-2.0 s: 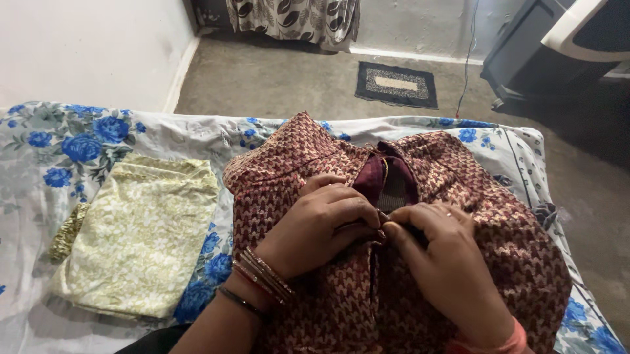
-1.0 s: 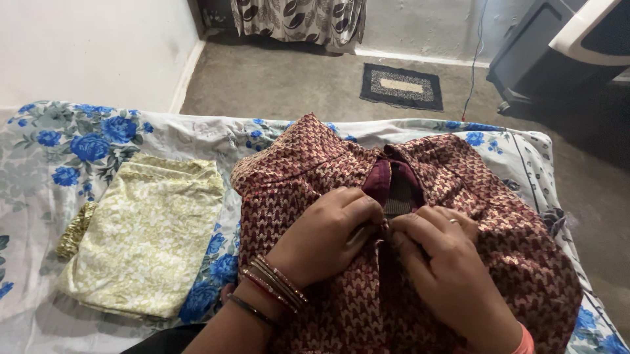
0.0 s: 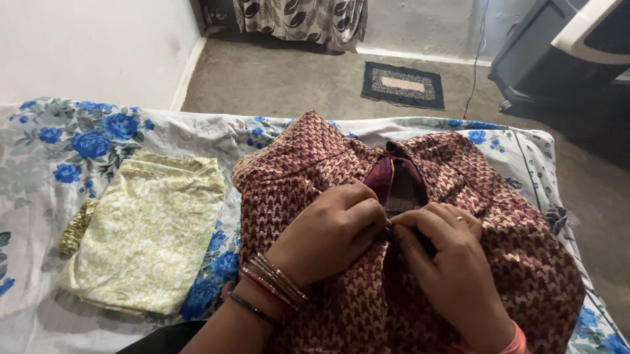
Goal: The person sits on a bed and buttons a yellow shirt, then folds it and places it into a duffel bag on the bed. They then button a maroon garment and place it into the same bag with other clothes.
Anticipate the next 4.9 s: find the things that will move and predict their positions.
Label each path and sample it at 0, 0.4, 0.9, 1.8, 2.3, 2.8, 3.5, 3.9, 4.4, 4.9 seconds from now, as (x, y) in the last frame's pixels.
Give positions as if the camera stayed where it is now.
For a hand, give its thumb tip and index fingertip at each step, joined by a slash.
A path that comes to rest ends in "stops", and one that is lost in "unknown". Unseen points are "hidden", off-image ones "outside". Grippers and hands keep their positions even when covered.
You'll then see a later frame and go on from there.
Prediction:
maroon and gold patterned blouse: (399, 249) (396, 246) (397, 246) (401, 263) stops
left hand: (379, 234)/(379, 218) (374, 222)/(375, 202) (382, 230)/(379, 215) (398, 278)/(363, 254) (366, 261)/(363, 255) (382, 301)/(364, 264) (381, 298)/(358, 279) (376, 295)/(368, 277) (381, 299)/(365, 276) (386, 297)/(387, 278)
right hand: (397, 232)/(398, 222) (398, 234)/(402, 224) (399, 227)/(403, 217) (407, 255)/(407, 240) (398, 278)/(398, 246) (381, 319)/(411, 277) (403, 309)/(417, 298) (398, 329)/(414, 291) (403, 322)/(409, 306) (403, 304)/(400, 293)

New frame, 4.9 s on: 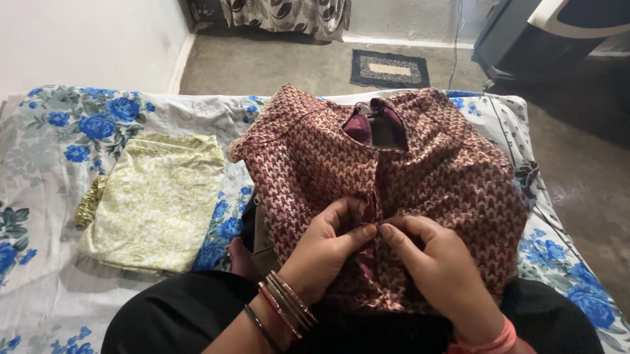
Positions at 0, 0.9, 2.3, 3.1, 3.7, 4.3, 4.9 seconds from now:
maroon and gold patterned blouse: (381, 199) (381, 200) (383, 202) (376, 206) (381, 202) (387, 221) (375, 210)
left hand: (372, 227)/(373, 213) (374, 224)/(371, 215) (380, 230)/(374, 224) (371, 222)/(353, 211) (336, 211)/(323, 184) (381, 349)/(366, 304) (374, 224)/(353, 178)
right hand: (387, 232)/(385, 227) (403, 221)/(396, 219) (403, 219)/(391, 217) (387, 229)/(389, 217) (369, 255)/(382, 226) (381, 275)/(376, 262) (384, 170)/(387, 151)

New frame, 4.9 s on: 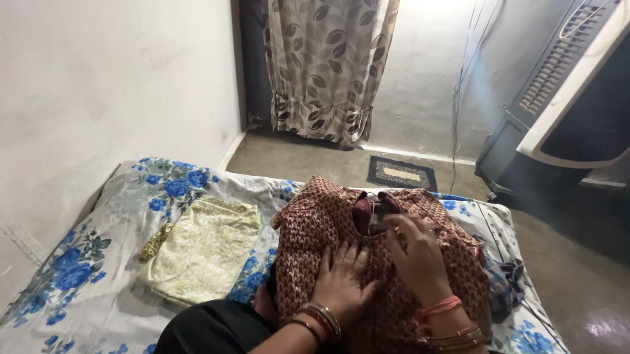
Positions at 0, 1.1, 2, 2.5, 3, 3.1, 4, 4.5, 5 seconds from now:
maroon and gold patterned blouse: (379, 265) (376, 274) (397, 271) (452, 156) (391, 270) (393, 277) (373, 256) (357, 261) (374, 262)
left hand: (377, 276)/(364, 240) (360, 206)/(358, 202) (416, 143)/(406, 135) (454, 80)/(436, 79) (355, 290)/(355, 280) (352, 260)/(344, 241) (274, 252)/(273, 249) (247, 250)/(251, 249) (304, 263)/(313, 264)
right hand: (386, 235)/(389, 223) (407, 208)/(402, 200) (484, 150)/(482, 153) (499, 104)/(502, 100) (379, 328)/(377, 325) (398, 267)/(399, 272) (456, 213)/(467, 197) (370, 275)/(371, 278) outside/(391, 306)

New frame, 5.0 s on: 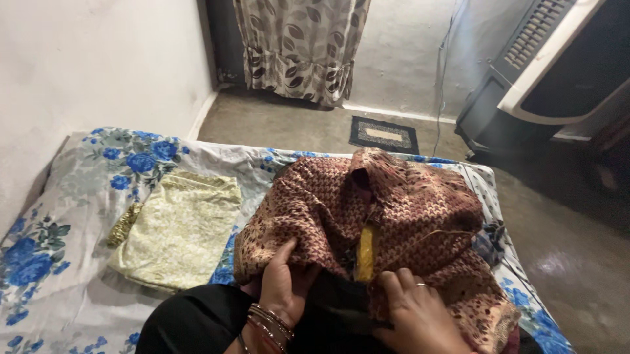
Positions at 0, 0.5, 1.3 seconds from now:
maroon and gold patterned blouse: (364, 231) (372, 221) (434, 218)
left hand: (290, 237)/(299, 237) (327, 283)/(333, 242) (375, 95)/(377, 117)
right hand: (380, 324)/(383, 273) (404, 267)/(408, 253) (581, 124)/(533, 103)

